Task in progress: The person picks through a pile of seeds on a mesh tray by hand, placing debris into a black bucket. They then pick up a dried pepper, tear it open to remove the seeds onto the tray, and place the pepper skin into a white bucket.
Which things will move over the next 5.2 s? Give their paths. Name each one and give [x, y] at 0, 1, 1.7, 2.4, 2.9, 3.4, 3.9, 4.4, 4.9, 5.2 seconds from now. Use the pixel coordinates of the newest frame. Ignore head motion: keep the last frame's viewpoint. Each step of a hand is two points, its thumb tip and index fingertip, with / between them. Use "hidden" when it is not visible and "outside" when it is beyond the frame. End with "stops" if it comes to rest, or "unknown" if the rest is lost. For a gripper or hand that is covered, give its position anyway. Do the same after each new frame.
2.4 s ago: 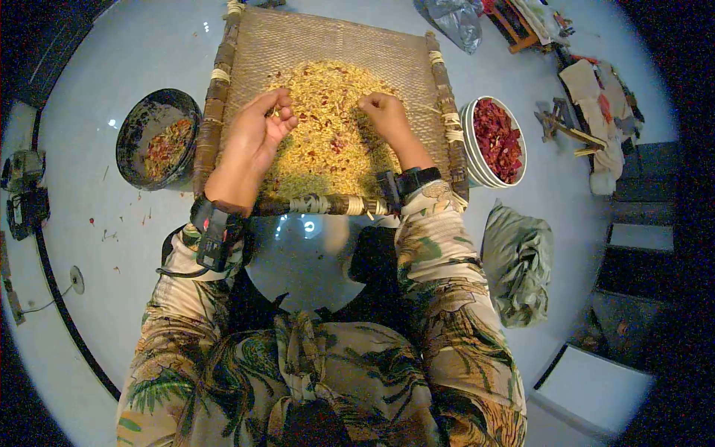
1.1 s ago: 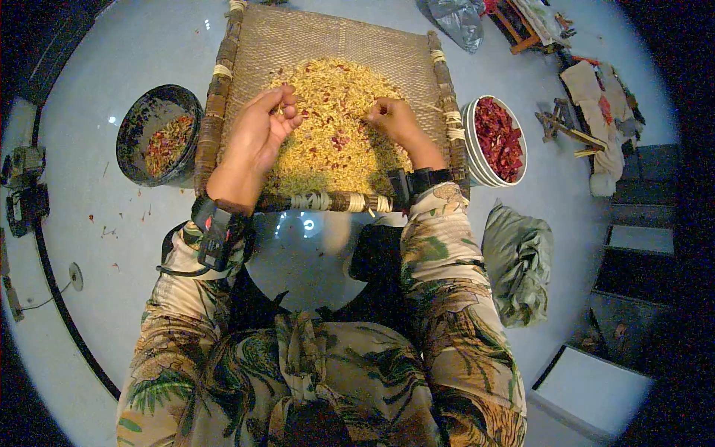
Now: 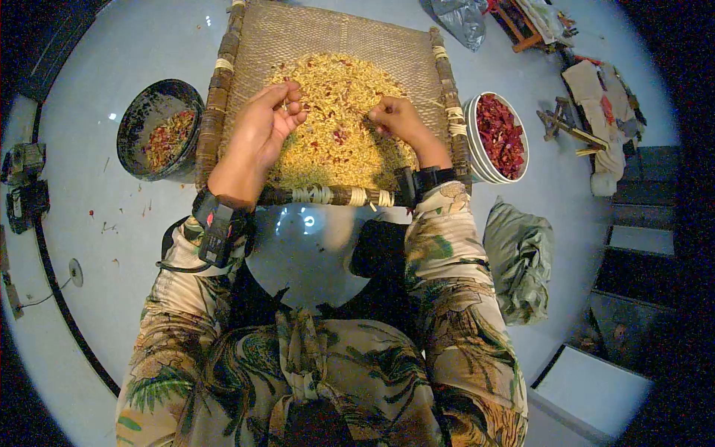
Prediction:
small bunch of pepper debris: [284, 107] [303, 116] [305, 116] [312, 118] hidden hidden hidden hidden hidden hidden
left hand: [283, 86]/[292, 86] [303, 97]/[313, 98] [306, 97]/[316, 98] [316, 100]/[322, 100] [224, 76]/[232, 71] [141, 100]/[159, 102] [240, 73]/[259, 68] [255, 84]/[267, 84] [234, 94]/[247, 92] [199, 110]/[211, 105]
right hand: [371, 114]/[376, 120] [366, 94]/[361, 96] [363, 86]/[346, 87] [351, 87]/[336, 88] [364, 89]/[362, 85] [337, 118]/[336, 114] [307, 152]/[304, 148] [360, 101]/[364, 95] [333, 150]/[328, 131] [370, 149]/[374, 128]

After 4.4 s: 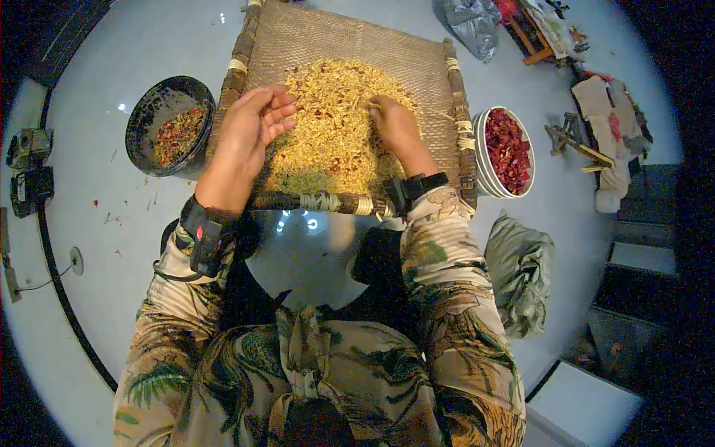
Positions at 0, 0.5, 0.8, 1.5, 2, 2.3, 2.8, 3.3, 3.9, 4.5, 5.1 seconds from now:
left hand: [270, 89]/[281, 90] [248, 97]/[261, 96] [212, 111]/[224, 108] [234, 115]/[246, 116] [254, 133]/[259, 134] [253, 119]/[254, 119] [228, 131]/[227, 127] [163, 13]/[166, 13] outside [312, 22]/[321, 24] [313, 28]/[314, 25]
right hand: [372, 111]/[376, 104] [342, 158]/[338, 139] [379, 159]/[385, 139] [350, 96]/[357, 80] [343, 74]/[338, 61] [326, 82]/[326, 66] [338, 74]/[334, 57] [388, 124]/[385, 116] [433, 205]/[423, 218] [398, 237]/[392, 241] [401, 212]/[397, 221]

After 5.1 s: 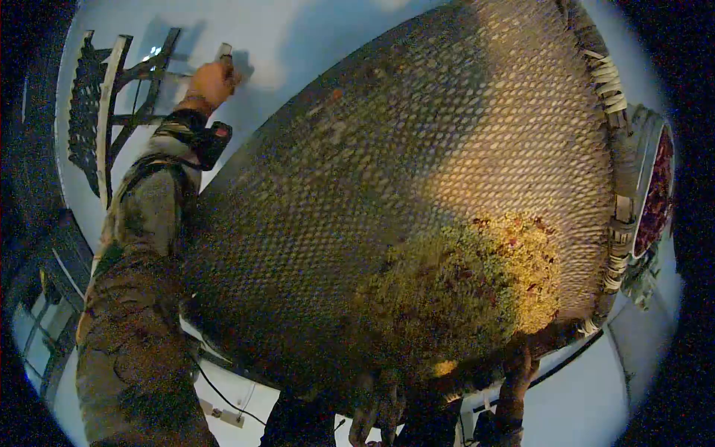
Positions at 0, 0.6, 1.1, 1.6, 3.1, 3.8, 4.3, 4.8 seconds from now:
dried red pepper: [230, 69] [534, 381] outside outside outside [453, 415] [451, 439] [472, 445]
pepper stem: hidden [602, 339] hidden hidden hidden hidden [481, 437] [493, 440]
left hand: [234, 79]/[228, 70] [509, 417]/[503, 397] outside outside outside [445, 436]/[437, 433] outside outside
right hand: [528, 354]/[526, 343] [524, 348]/[525, 343] [513, 377]/[524, 358] [577, 408]/[585, 397] [519, 431]/[525, 422] [466, 397]/[455, 412] [475, 423]/[485, 415] [500, 441]/[497, 435]

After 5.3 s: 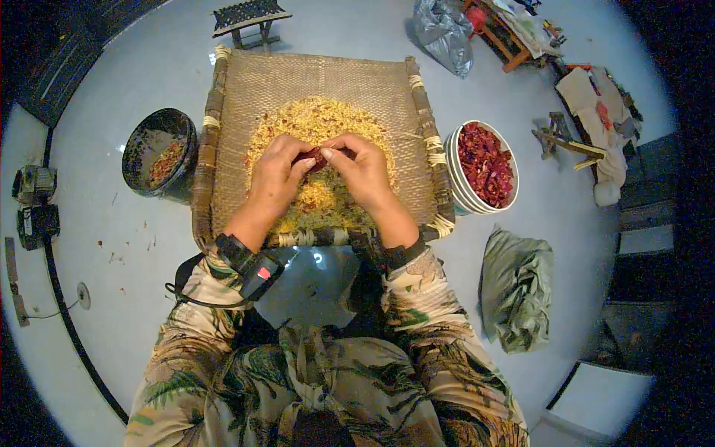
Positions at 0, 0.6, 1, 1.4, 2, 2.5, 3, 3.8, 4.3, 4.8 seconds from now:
right hand: [325, 153]/[326, 151] [323, 147]/[326, 148] [325, 145]/[325, 150] [325, 146]/[323, 153] [326, 148]/[322, 141] [324, 148]/[325, 146] [318, 145]/[324, 146] [321, 142]/[320, 150] [321, 143]/[323, 149] [313, 151]/[310, 143]

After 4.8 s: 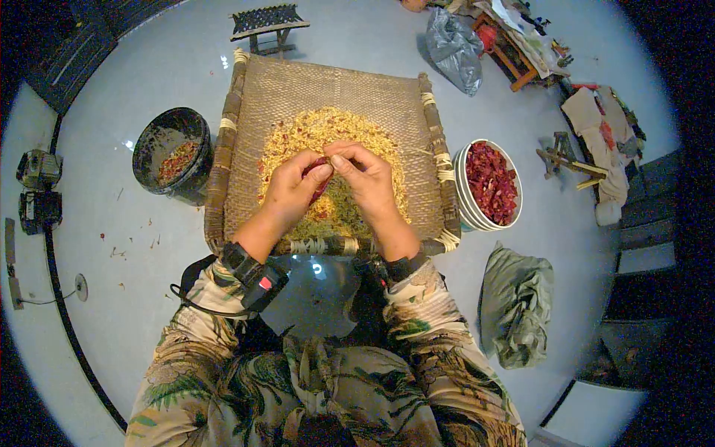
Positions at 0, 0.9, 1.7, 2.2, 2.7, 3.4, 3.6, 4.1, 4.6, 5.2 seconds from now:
dried red pepper: [317, 170] [331, 175] [332, 173] [326, 193] [321, 212] [321, 212] [321, 212] [321, 212] [321, 212] [333, 209]
pepper stem: hidden hidden hidden [337, 165] [327, 163] [197, 127] [172, 122] hidden hidden hidden
left hand: [330, 166]/[327, 171] [336, 174]/[333, 177] [335, 178]/[334, 173] [332, 177]/[324, 167] [327, 171]/[323, 158] [233, 133]/[230, 129] [176, 130]/[173, 128] [202, 132]/[199, 128] [309, 191]/[311, 180] [329, 219]/[327, 202]
right hand: [335, 161]/[332, 153] [347, 153]/[341, 158] [356, 152]/[349, 155] [358, 147]/[353, 151] [336, 156]/[331, 163] [341, 155]/[340, 158] [341, 158]/[339, 162] [328, 163]/[327, 168] [348, 158]/[349, 162] [362, 152]/[364, 153]

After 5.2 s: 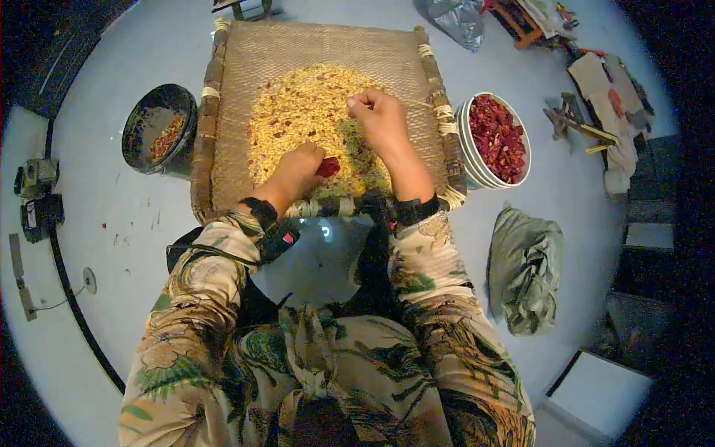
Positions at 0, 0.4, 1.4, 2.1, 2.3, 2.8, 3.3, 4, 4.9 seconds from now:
dried red pepper: [326, 168] [300, 121] [311, 115] [307, 112] [305, 113] [310, 112] [302, 113] [305, 117] [316, 129]
left hand: [322, 179]/[318, 161] [302, 133]/[296, 119] [316, 129]/[308, 106] [308, 119]/[308, 104] [310, 120]/[309, 106] [318, 122]/[307, 107] [318, 121]/[310, 105] [320, 126]/[312, 110] [320, 121]/[317, 113]
right hand: [350, 103]/[353, 105] [351, 103]/[356, 105] [317, 120]/[326, 120] [318, 111]/[323, 104] [320, 109]/[324, 104] [331, 100]/[327, 103] [328, 97]/[325, 91] [319, 109]/[322, 103] [319, 112]/[317, 102]

